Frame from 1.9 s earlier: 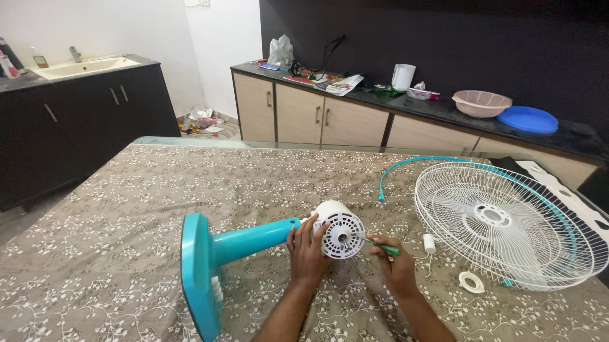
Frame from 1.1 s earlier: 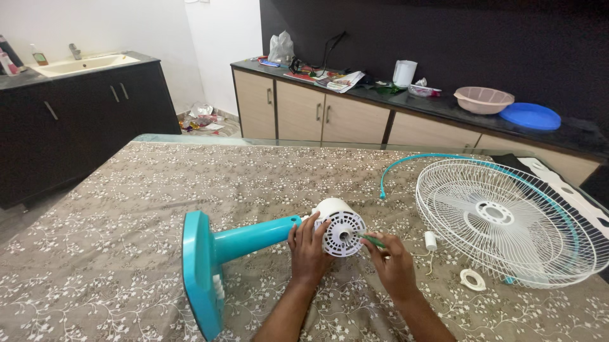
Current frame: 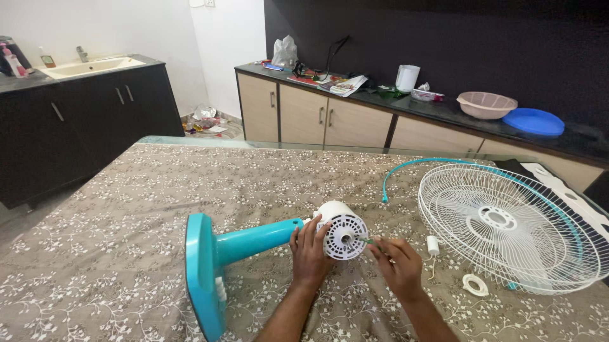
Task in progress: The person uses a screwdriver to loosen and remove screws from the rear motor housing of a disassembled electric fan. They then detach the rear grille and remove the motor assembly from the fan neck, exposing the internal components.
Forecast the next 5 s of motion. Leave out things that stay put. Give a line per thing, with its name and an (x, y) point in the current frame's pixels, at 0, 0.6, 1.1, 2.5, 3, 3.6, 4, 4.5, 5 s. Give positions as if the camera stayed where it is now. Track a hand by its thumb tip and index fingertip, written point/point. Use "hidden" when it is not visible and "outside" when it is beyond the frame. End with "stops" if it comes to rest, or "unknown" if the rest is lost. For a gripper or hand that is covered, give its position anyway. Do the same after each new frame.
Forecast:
green-handled screwdriver: (371, 242) (366, 242) (368, 246) (374, 255) (379, 250) (375, 252) (371, 249) (366, 248) (364, 246)
right hand: (372, 248)/(375, 241) (365, 253)/(364, 244) (367, 254)/(370, 241) (369, 258)/(371, 252) (374, 253)/(376, 248) (368, 254)/(369, 247) (369, 258)/(373, 245) (359, 260)/(363, 253) (365, 258)/(369, 247)

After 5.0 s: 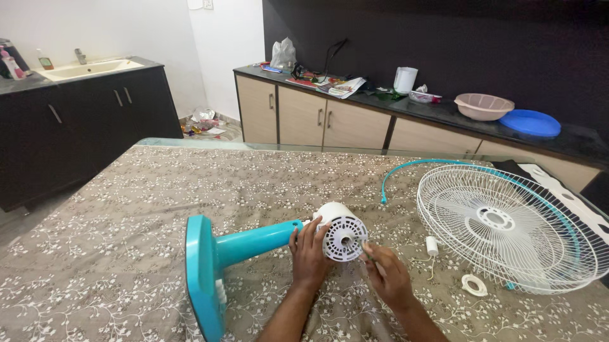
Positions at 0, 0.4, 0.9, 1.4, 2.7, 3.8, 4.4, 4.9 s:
green-handled screwdriver: (364, 247) (363, 247) (365, 246) (369, 247) (370, 252) (377, 250) (377, 250) (368, 248)
right hand: (364, 260)/(368, 248) (365, 260)/(367, 250) (368, 265)/(369, 252) (370, 258)/(371, 247) (365, 259)/(369, 246) (374, 257)/(388, 253) (374, 257)/(388, 255) (368, 259)/(371, 252)

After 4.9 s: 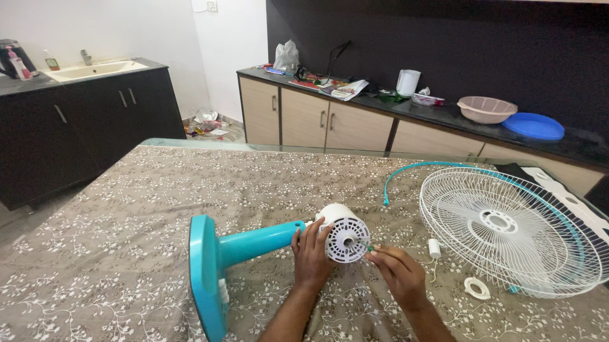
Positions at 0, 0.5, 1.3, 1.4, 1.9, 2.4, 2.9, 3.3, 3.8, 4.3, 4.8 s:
green-handled screwdriver: (370, 249) (370, 249) (370, 256) (381, 252) (369, 248) (362, 254) (410, 242) (407, 247) (401, 255) (413, 246) (386, 264)
left hand: (339, 259)/(329, 225) (340, 259)/(330, 226) (339, 258)/(330, 225) (340, 259)/(330, 225) (340, 259)/(330, 226) (340, 262)/(332, 227) (340, 261)/(332, 226) (340, 263)/(330, 226) (342, 262)/(330, 227) (345, 261)/(334, 230) (344, 260)/(332, 238)
right hand: (370, 260)/(373, 254) (368, 260)/(373, 249) (368, 264)/(370, 253) (379, 257)/(375, 248) (357, 249)/(361, 242) (369, 252)/(366, 237) (402, 237)/(401, 224) (399, 247)/(402, 241) (396, 256)/(395, 249) (408, 242)/(397, 248) (376, 263)/(376, 256)

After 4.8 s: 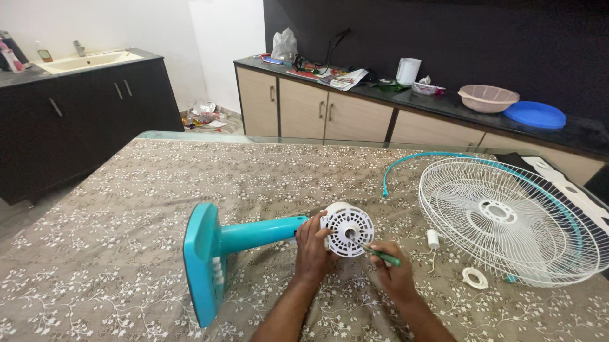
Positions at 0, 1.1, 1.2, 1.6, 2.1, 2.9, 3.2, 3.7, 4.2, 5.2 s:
green-handled screwdriver: (383, 256) (367, 257) (370, 257) (363, 256) (362, 252) (359, 253) stops
right hand: (373, 255)/(373, 247) (356, 262)/(368, 249) (357, 259)/(369, 244) (352, 261)/(361, 244) (361, 259)/(367, 244) (359, 262)/(351, 255) (355, 263)/(354, 255) (353, 261)/(356, 253) (348, 267)/(350, 259) (349, 263)/(352, 255)

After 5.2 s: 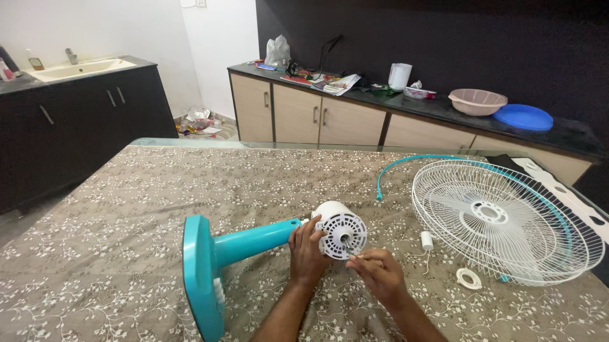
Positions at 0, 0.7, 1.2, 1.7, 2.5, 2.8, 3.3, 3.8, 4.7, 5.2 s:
right hand: (347, 266)/(350, 258) (355, 264)/(355, 257) (359, 266)/(356, 256) (354, 267)/(353, 257) (354, 268)/(348, 261) (346, 273)/(346, 260) (356, 270)/(355, 260) (354, 268)/(350, 262) stops

